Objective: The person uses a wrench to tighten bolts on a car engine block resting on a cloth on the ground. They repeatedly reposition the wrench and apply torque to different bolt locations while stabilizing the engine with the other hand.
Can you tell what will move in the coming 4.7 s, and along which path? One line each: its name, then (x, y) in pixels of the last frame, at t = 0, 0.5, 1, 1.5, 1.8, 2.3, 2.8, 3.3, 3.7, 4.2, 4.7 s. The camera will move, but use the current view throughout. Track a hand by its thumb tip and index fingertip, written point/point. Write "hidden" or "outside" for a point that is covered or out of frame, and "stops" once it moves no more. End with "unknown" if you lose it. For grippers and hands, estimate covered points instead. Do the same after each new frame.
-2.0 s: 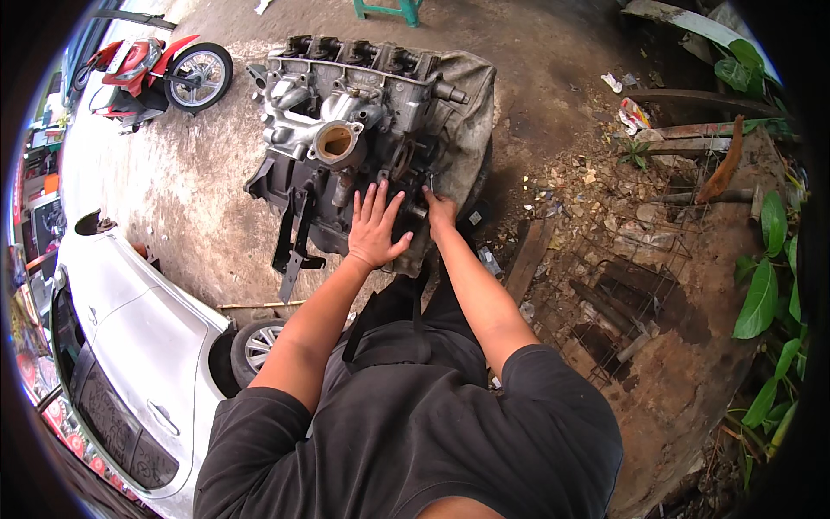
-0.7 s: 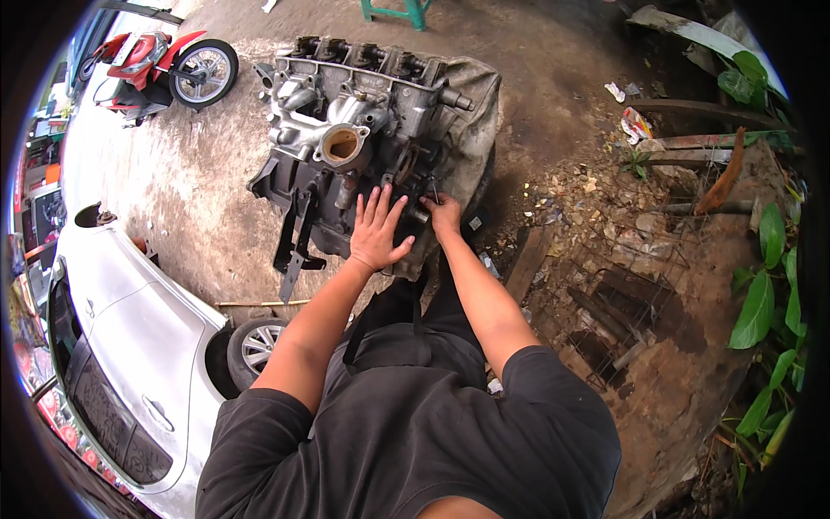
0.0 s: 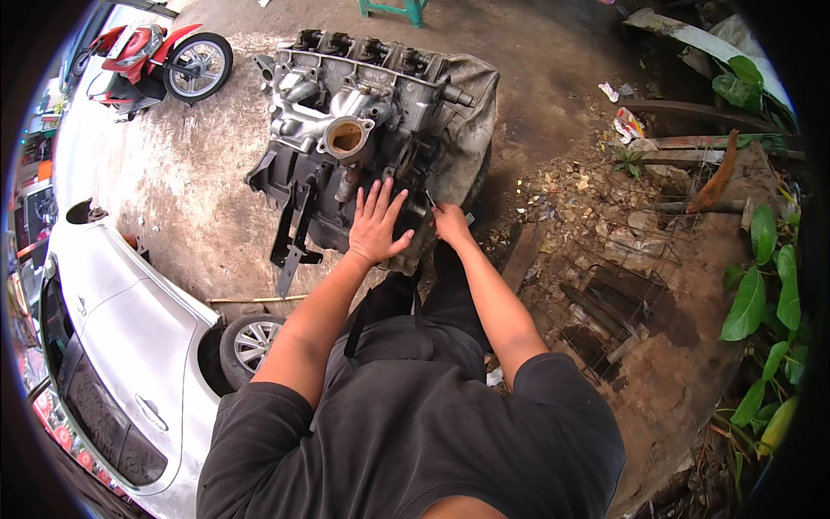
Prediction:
small silver wrench: (432, 201) (427, 204) (434, 190) (441, 176) (443, 178) (434, 177) (473, 197) (457, 211) (452, 196) (429, 200) (429, 191)
right hand: (434, 207)/(431, 212) (424, 200)/(428, 206) (418, 209)/(421, 210) (440, 162)/(442, 167) (443, 162)/(448, 167) (451, 155)/(448, 160) (490, 197)/(495, 191) (469, 217)/(462, 206) (450, 207)/(448, 206) (429, 204)/(431, 209) (428, 187)/(432, 192)

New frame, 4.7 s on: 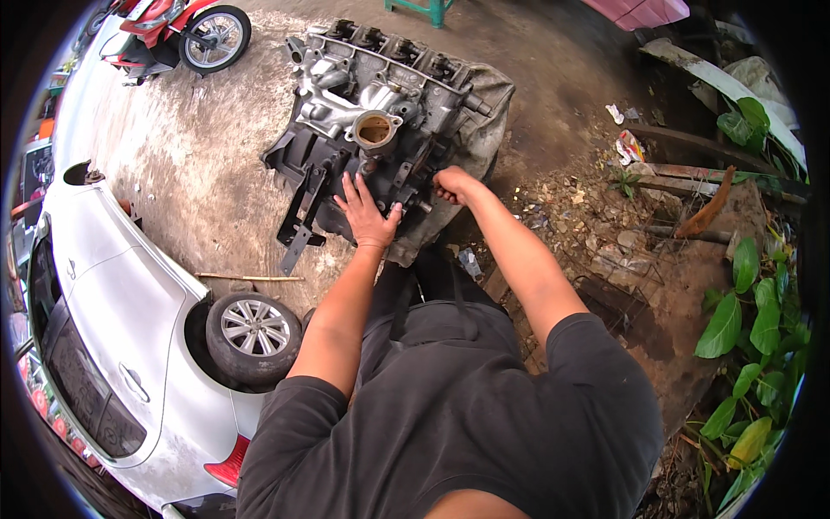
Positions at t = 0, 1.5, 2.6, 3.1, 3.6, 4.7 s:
small silver wrench: (434, 188) (457, 182) (437, 187) (452, 178) (452, 176) (437, 192)
right hand: (434, 184)/(438, 190) (467, 192)/(467, 187) (436, 182)/(436, 189) (460, 165)/(459, 169) (467, 163)/(464, 168) (427, 194)/(434, 192)

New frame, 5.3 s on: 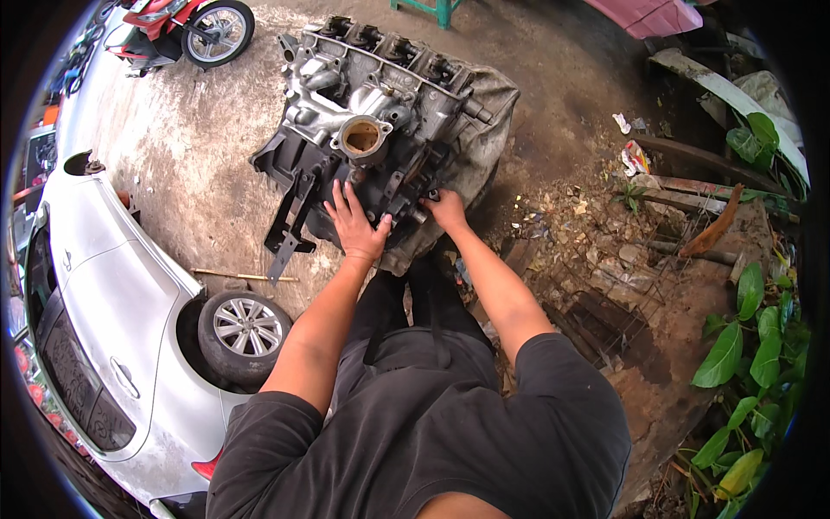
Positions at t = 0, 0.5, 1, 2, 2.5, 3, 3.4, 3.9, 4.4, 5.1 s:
small silver wrench: (433, 195) (432, 196) (431, 199) (434, 194) (433, 193) (436, 196) (432, 195) (470, 191) (467, 199) (457, 204)
right hand: (422, 199)/(432, 200) (424, 190)/(423, 201) (425, 200)/(431, 194) (423, 195)/(426, 199) (423, 201)/(432, 192) (424, 197)/(429, 196) (422, 197)/(429, 196) (465, 185)/(461, 190) (474, 214)/(472, 203) (462, 209)/(461, 215)

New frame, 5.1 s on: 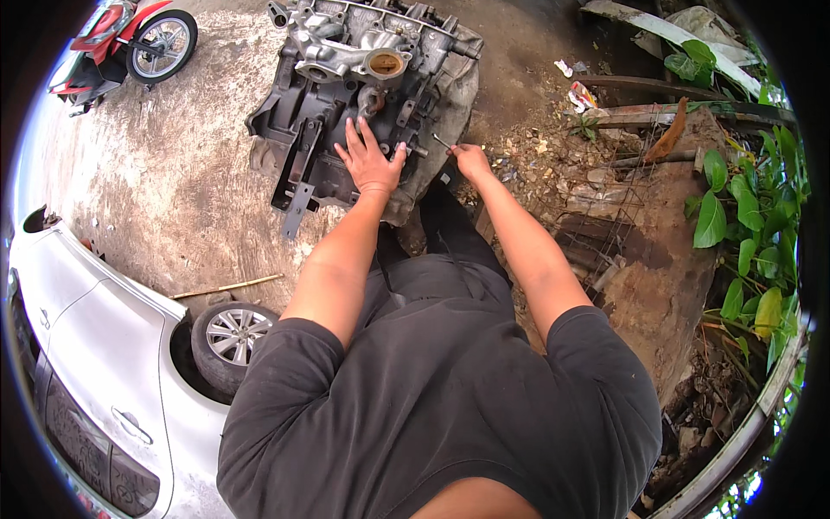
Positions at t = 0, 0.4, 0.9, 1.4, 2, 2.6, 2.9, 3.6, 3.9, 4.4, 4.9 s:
small silver wrench: (445, 144) (462, 145) (472, 132) (468, 130) (460, 119) (442, 136) (433, 143) (426, 144) (423, 147) (430, 130) (430, 131)
left hand: (403, 144)/(358, 118) (401, 139)/(355, 114) (391, 136)/(348, 112) (384, 139)/(342, 116) (385, 139)/(342, 117) (395, 143)/(350, 118) (396, 147)/(353, 120) (396, 154)/(356, 124) (396, 155)/(356, 124) (395, 156)/(354, 126) (392, 162)/(349, 132)
right hand: (451, 147)/(450, 154) (469, 150)/(464, 157) (477, 141)/(473, 147) (473, 134)/(471, 142) (467, 123)/(464, 131) (449, 137)/(445, 146) (435, 139)/(433, 148) (436, 150)/(435, 152) (427, 147)/(427, 154) (433, 130)/(442, 123) (434, 132)/(439, 126)

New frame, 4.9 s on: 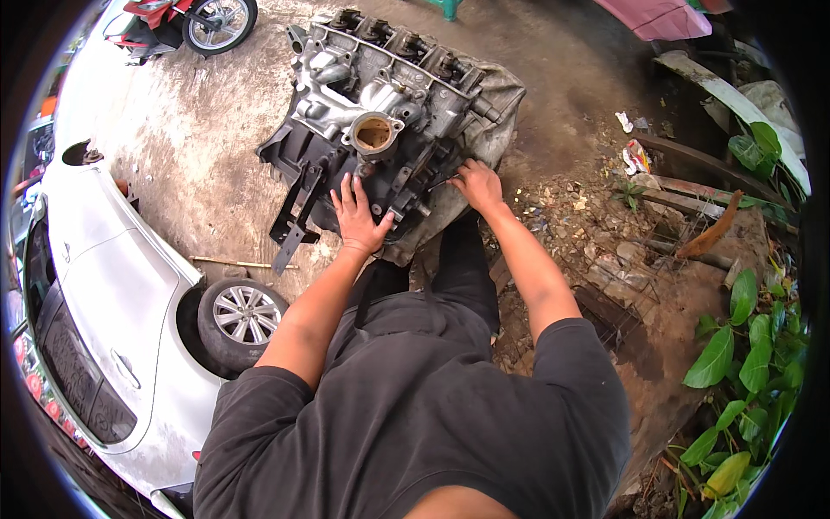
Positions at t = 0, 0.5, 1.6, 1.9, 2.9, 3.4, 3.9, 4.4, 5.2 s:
small silver wrench: (449, 180) (442, 184) (442, 190) (452, 197) (442, 192) (444, 179) (446, 175) (467, 191) (447, 198)
right hand: (452, 182)/(460, 176) (454, 183)/(453, 177) (455, 190)/(455, 183) (463, 206)/(463, 198) (440, 198)/(445, 198) (450, 182)/(457, 178) (453, 181)/(454, 174) (478, 197)/(476, 188) (459, 209)/(457, 200)

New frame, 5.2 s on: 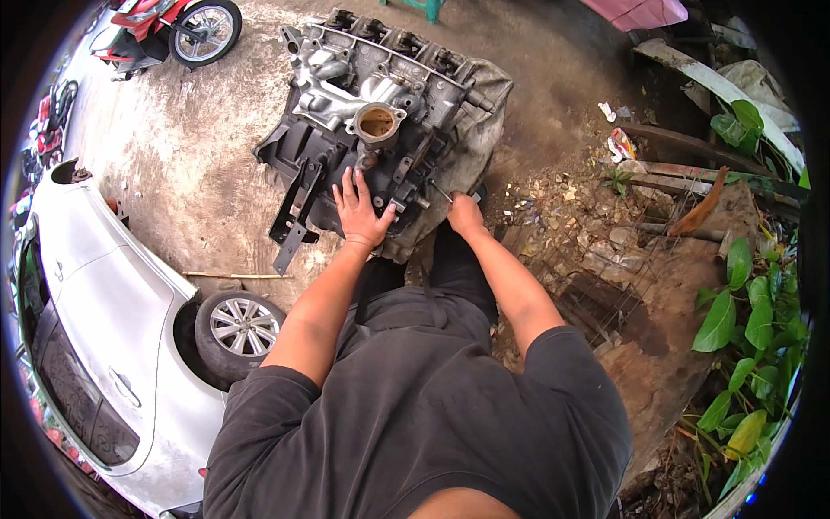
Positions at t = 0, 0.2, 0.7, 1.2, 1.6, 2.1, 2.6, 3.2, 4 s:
small silver wrench: (442, 193) (442, 191) (431, 199) (429, 201) (426, 193) (445, 166) (459, 178) (443, 196) (429, 192)
right hand: (455, 203)/(452, 195) (453, 206)/(451, 197) (433, 217)/(435, 204) (429, 214)/(433, 203) (429, 197)/(431, 197) (449, 154)/(447, 161) (470, 174)/(471, 169) (457, 205)/(457, 202) (433, 203)/(435, 202)

